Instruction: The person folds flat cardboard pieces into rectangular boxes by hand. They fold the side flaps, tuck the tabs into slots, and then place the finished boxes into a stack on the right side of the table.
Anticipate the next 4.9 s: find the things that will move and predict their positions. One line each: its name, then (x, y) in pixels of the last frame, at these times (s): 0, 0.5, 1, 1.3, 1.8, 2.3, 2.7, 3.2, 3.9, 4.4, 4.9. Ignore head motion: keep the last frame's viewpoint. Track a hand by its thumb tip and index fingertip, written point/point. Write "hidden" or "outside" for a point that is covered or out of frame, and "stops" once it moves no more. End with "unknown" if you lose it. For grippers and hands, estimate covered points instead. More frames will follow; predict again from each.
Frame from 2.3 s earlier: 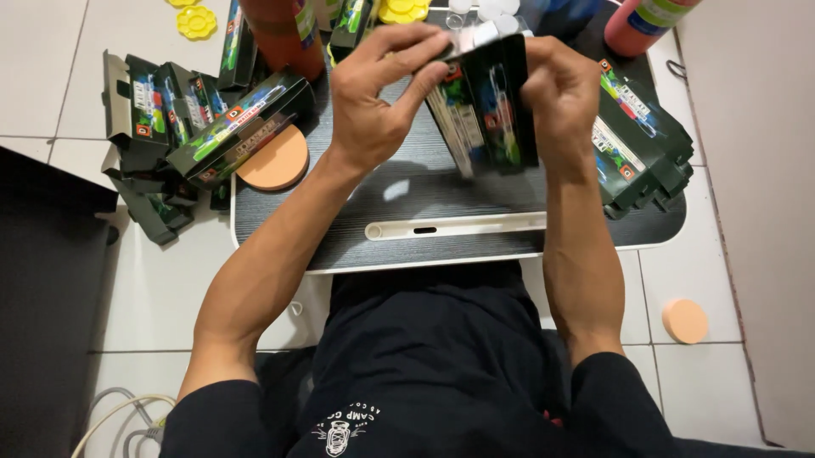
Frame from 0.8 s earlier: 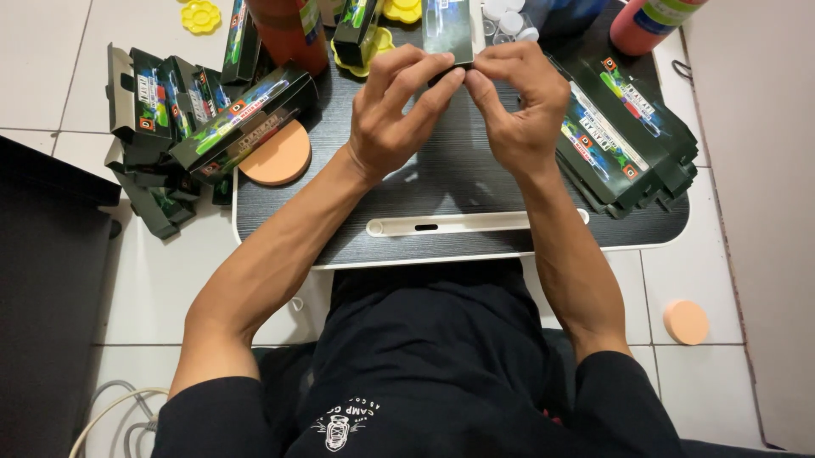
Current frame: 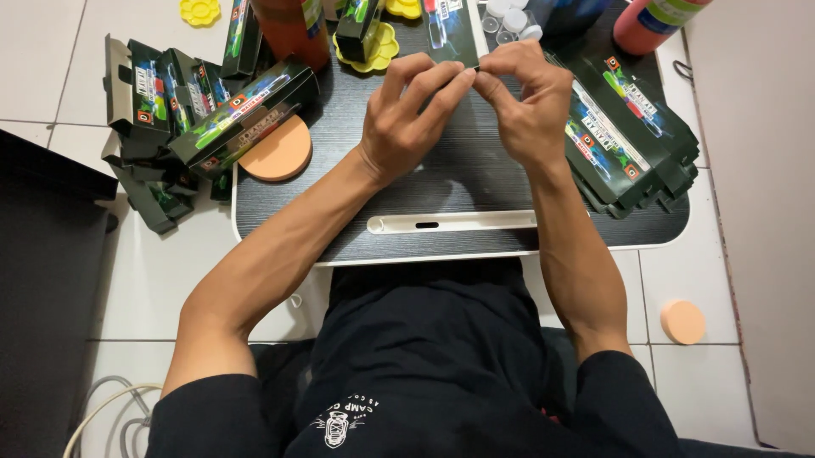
dark green printed cardboard box: (455, 36) (484, 42) (458, 84) (456, 80) (453, 71) (453, 70) (454, 74) (452, 87) stops
left hand: (454, 77)/(467, 68) (465, 70)/(443, 29) (392, 59)/(381, 19) (387, 70)/(382, 36) (387, 76)/(379, 54) (385, 72)/(382, 59) (393, 41)/(384, 81) (393, 67)/(391, 54) (413, 71)/(397, 52) (413, 84)/(403, 59) (409, 93)/(404, 71)
right hand: (469, 70)/(475, 77) (493, 94)/(488, 109) (533, 125)/(511, 136) (512, 105)/(512, 106) (522, 83)/(537, 56) (513, 72)/(517, 68) (528, 51)/(523, 76) (504, 87)/(509, 68) (505, 78)/(506, 64) (499, 89)/(505, 69) (503, 91)/(506, 77)

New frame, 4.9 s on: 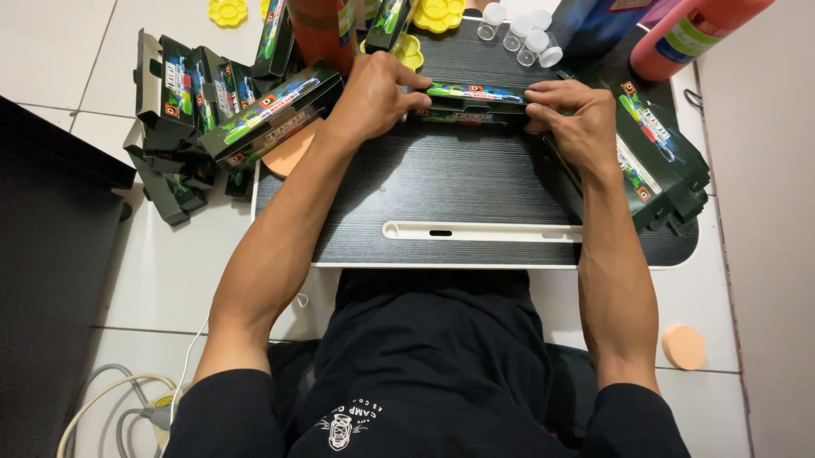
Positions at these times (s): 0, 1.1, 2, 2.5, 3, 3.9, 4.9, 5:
dark green printed cardboard box: (475, 103) (474, 106) (152, 56) (206, 79) stops
left hand: (431, 103)/(428, 81) (435, 123)/(436, 81) (159, 85)/(130, 80) (58, 17)/(57, 36) (499, 124)/(496, 114) (476, 147)/(470, 133) stops
right hand: (523, 107)/(527, 93) (529, 98)/(530, 95) (516, 96)/(518, 105) (513, 98)/(515, 107) (515, 101)/(516, 107) (615, 123)/(631, 108) (620, 144)/(670, 132) (620, 145)/(669, 118)

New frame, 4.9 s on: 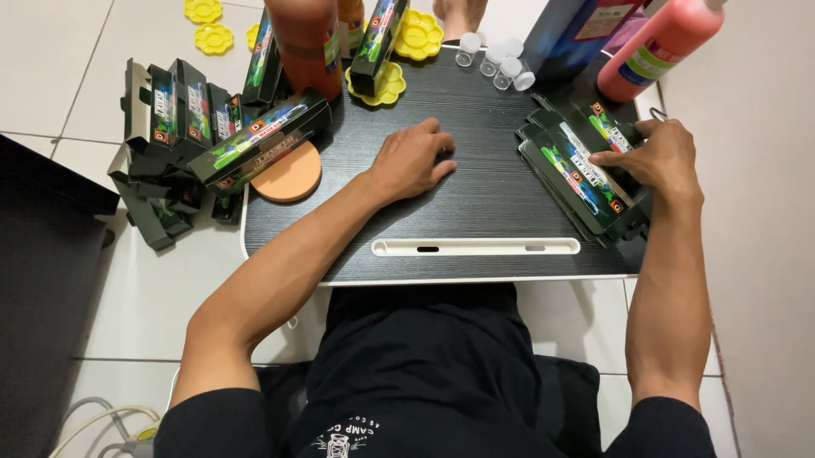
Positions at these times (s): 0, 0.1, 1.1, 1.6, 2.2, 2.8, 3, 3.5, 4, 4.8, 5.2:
flat green box blank with white inside: (593, 163) (593, 163) (593, 163) (602, 165) (600, 161) (584, 102) (486, 119) (444, 149) (427, 143) (421, 149) (421, 149)
left hand: (456, 164)/(449, 151) (456, 164)/(448, 151) (453, 164)/(450, 152) (453, 165)/(453, 151) (454, 164)/(452, 151) (477, 124)/(474, 92) (426, 109)/(418, 84) (475, 200)/(455, 170) (449, 187)/(442, 189) (460, 184)/(466, 178) (453, 189)/(462, 179)
right hand: (590, 160)/(635, 148) (590, 161)/(634, 135) (565, 162)/(597, 135) (546, 165)/(557, 151) (550, 157)/(563, 160) (670, 95)/(679, 110) (543, 137)/(587, 98) (487, 165)/(492, 147) (489, 180)/(494, 159) (479, 166)/(479, 162) (476, 162)/(484, 157)

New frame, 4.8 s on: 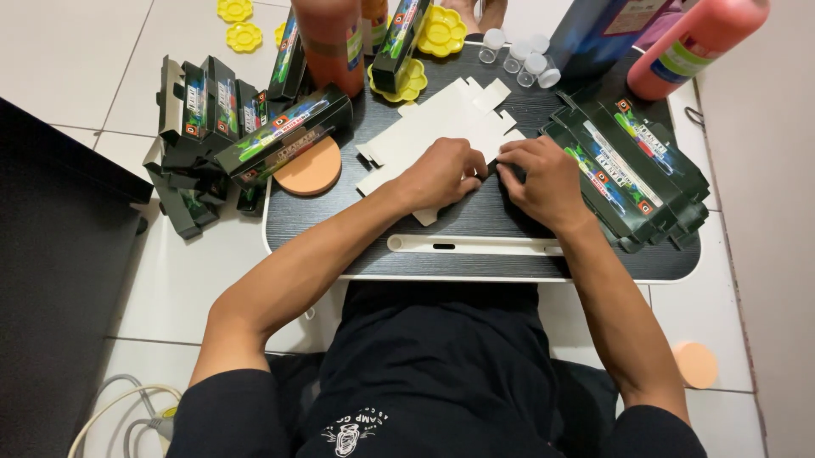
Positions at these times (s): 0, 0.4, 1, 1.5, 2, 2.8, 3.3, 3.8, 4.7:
left hand: (478, 182)/(485, 176) (471, 187)/(481, 177) (472, 190)/(480, 177) (462, 205)/(480, 173) (448, 216)/(475, 174) (438, 226)/(474, 175) (449, 219)/(474, 176) (453, 199)/(473, 168) (459, 195)/(476, 164)
right hand: (498, 165)/(499, 161) (496, 161)/(504, 155) (496, 170)/(505, 158) (493, 161)/(507, 159) (497, 159)/(506, 159) (501, 159)/(507, 156) (489, 164)/(511, 158) (481, 173)/(512, 157) (517, 179)/(506, 159)

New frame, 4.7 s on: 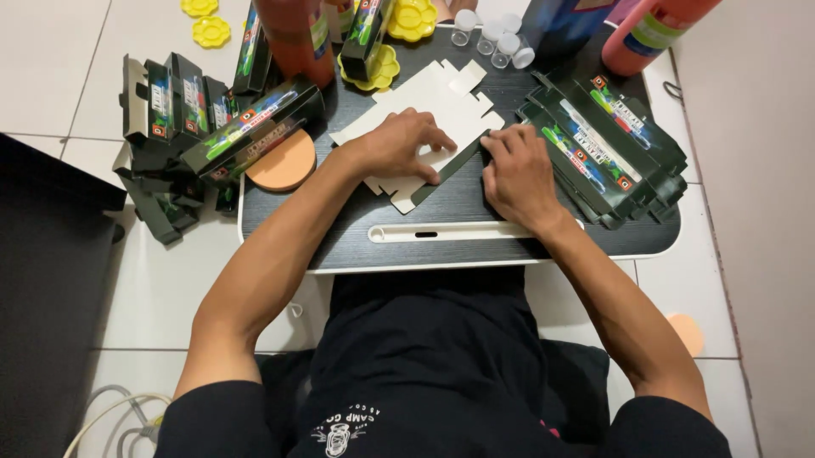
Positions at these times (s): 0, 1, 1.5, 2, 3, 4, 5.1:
left hand: (436, 183)/(452, 150) (438, 171)/(451, 149) (438, 158)/(450, 149) (436, 157)/(449, 149) (454, 181)/(442, 156) (436, 164)/(436, 129) (424, 163)/(431, 132)
right hand: (495, 163)/(482, 144) (471, 182)/(450, 180) (444, 213)/(421, 187) (432, 225)/(410, 205) (462, 156)/(470, 152) (454, 146)/(464, 130) (452, 152)/(460, 141)

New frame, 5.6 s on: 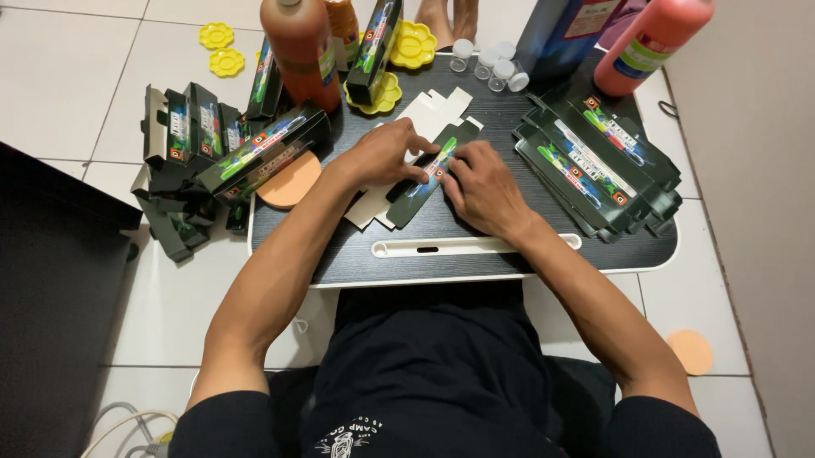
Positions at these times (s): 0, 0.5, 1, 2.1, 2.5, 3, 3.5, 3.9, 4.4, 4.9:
left hand: (427, 180)/(433, 152) (424, 177)/(432, 151) (424, 176)/(433, 151) (423, 176)/(433, 151) (423, 176)/(434, 152) (425, 177)/(435, 151) (445, 184)/(429, 159) (443, 174)/(429, 162) (423, 151)/(413, 135) (426, 174)/(405, 131)
right hand: (441, 174)/(448, 168) (439, 189)/(445, 179) (431, 204)/(433, 187) (421, 228)/(417, 214) (416, 244)/(404, 226) (413, 247)/(401, 232) (465, 166)/(461, 131) (460, 164)/(488, 99) (454, 156)/(472, 112) (455, 157)/(467, 140)

